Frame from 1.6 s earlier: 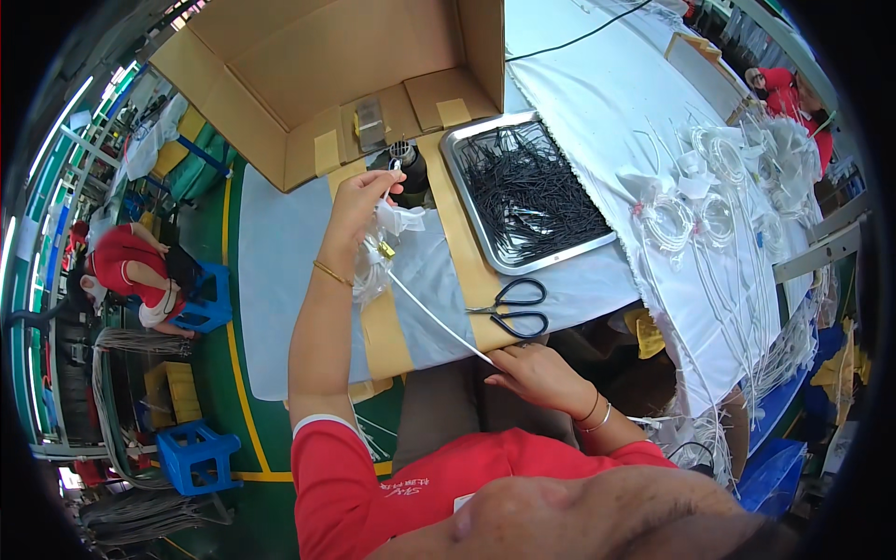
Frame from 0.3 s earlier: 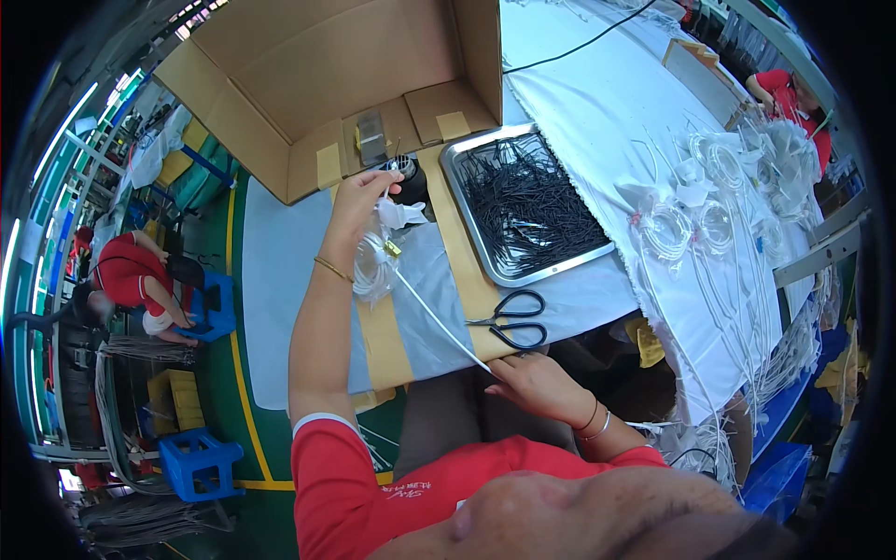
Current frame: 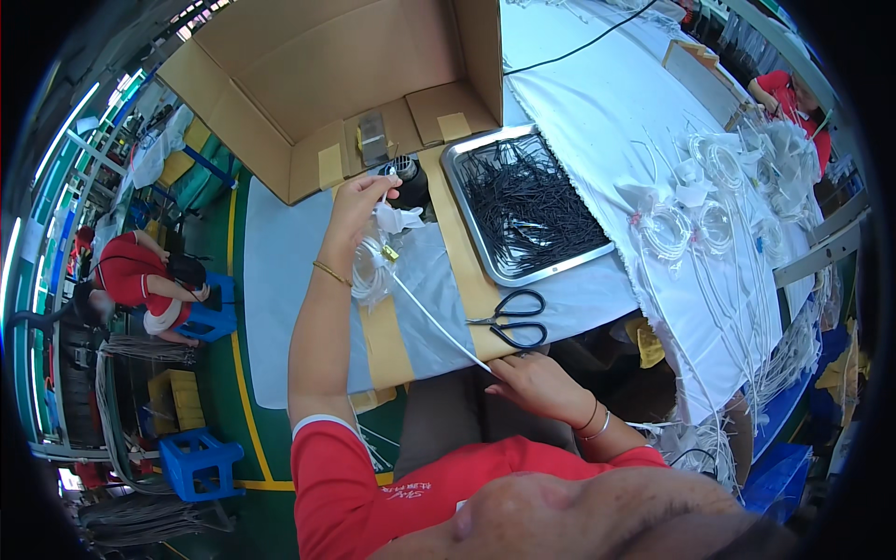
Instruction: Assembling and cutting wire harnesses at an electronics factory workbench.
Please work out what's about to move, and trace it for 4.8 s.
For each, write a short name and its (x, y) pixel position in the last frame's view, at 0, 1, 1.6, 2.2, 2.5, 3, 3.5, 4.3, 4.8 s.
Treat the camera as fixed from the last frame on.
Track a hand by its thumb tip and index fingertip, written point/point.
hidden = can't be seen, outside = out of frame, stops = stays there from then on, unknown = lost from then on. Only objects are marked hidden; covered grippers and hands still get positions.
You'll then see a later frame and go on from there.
coiled white cable with yellow tag: (371, 270) (362, 285) (371, 268) (336, 324) (349, 312) (338, 317) (320, 309) (315, 317) (315, 317)
coiled white cable with pink tag: (664, 231) (664, 231) (664, 231) (664, 231) (664, 231) (664, 231) (664, 231) (670, 225) (512, 400)
left hand: (393, 177)/(398, 184) (389, 194)/(394, 203) (398, 178)/(403, 185) (322, 236)/(328, 241) (327, 292)/(308, 275) (335, 314)/(321, 294) (318, 303)/(309, 284) (309, 354)/(309, 340) (386, 387)/(389, 342)
right hand: (493, 392)/(499, 372) (494, 394)/(492, 370) (494, 391)/(496, 370) (518, 405)/(521, 397) (537, 366)/(538, 360) (610, 400)/(619, 401) (601, 440)/(602, 430) (638, 236)/(647, 224) (562, 443)/(545, 443)

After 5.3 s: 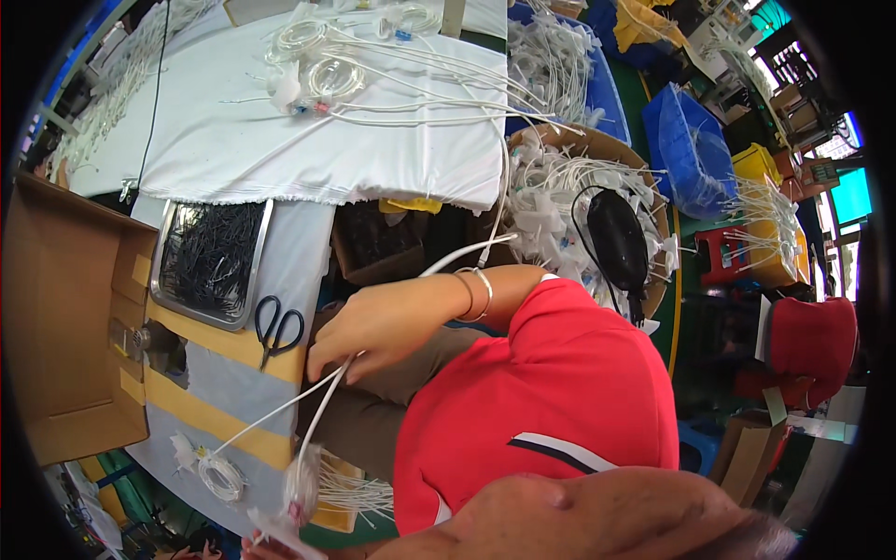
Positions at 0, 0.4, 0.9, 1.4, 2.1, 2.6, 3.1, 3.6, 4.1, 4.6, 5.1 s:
coiled white cable with pink tag: (297, 497) (313, 555) (382, 476) (378, 466) (383, 460) (377, 452) (381, 457) (378, 450) (377, 450) (376, 451) (384, 449)
black scissors: (276, 332) (276, 332) (271, 331) (295, 400) (321, 377) (314, 359) (326, 363) (376, 390) (374, 389) (340, 362) (337, 375)
left hand: (245, 500)/(234, 489) (239, 543)/(245, 545) (339, 452)/(329, 453) (314, 440)/(319, 429) (332, 434)/(332, 418) (344, 417)/(341, 404) (342, 421)/(354, 409) (345, 412)/(343, 403) (348, 411)/(342, 404) (336, 416)/(338, 405) (343, 415)/(349, 409)
right hand: (357, 388)/(321, 380) (400, 449)/(405, 447) (289, 331)/(285, 324) (309, 427)/(300, 415) (309, 400)/(320, 408) (311, 392)/(322, 385) (318, 390)/(323, 374) (372, 415)/(384, 392) (371, 412)/(396, 389) (336, 399)/(342, 394) (335, 406)/(337, 406)

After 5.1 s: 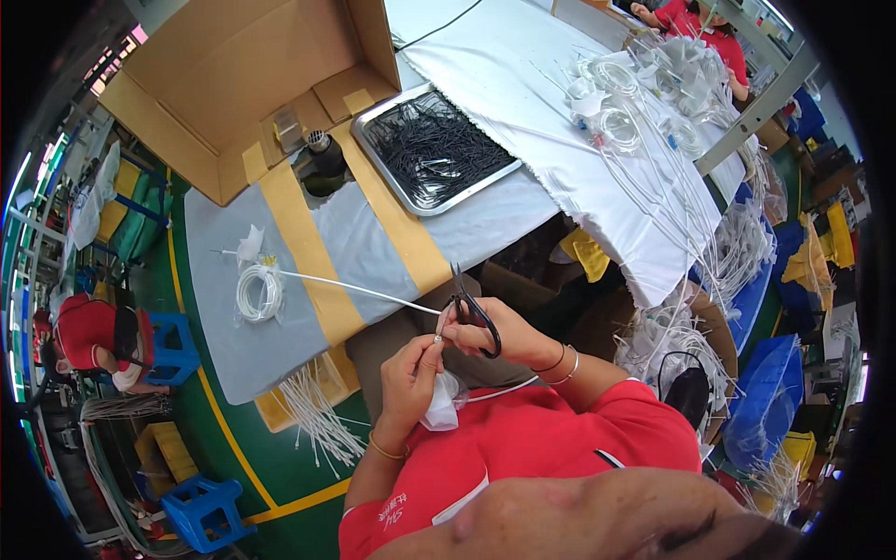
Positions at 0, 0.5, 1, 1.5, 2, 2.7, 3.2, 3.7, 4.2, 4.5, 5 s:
black scissors: (472, 314) (472, 314) (466, 303) (466, 308) (473, 326) (476, 308) (484, 309) (483, 346) (485, 349) (492, 350) (482, 314)
left hand: (437, 345)/(443, 345) (435, 338)/(442, 347) (434, 340)/(445, 348) (432, 338)/(443, 338) (443, 364)/(455, 380) (441, 342)/(450, 340) (434, 336)/(451, 346) (443, 341)/(455, 348) (446, 342)/(455, 351) (414, 339)/(428, 353) (438, 337)/(449, 339)
right hand: (447, 332)/(441, 335) (444, 326)/(437, 322) (445, 323)/(438, 327) (443, 323)/(436, 325) (452, 351)/(448, 362) (451, 321)/(447, 327) (456, 325)/(451, 322) (469, 351)/(484, 372) (469, 365)/(493, 364) (477, 364)/(503, 347) (452, 330)/(447, 324)

